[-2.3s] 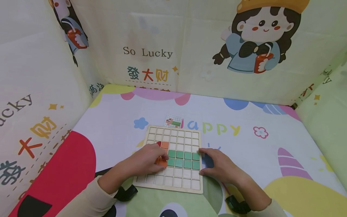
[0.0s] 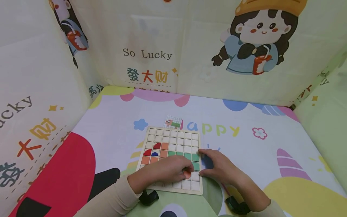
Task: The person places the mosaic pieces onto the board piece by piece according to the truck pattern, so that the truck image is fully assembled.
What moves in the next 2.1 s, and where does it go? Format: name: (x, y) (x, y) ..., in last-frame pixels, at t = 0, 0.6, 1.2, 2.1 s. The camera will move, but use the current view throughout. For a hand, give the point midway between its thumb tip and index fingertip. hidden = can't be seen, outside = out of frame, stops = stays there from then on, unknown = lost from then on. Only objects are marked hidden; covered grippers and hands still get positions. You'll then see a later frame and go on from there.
left hand: (189, 177) (189, 178) (189, 177) (185, 167)

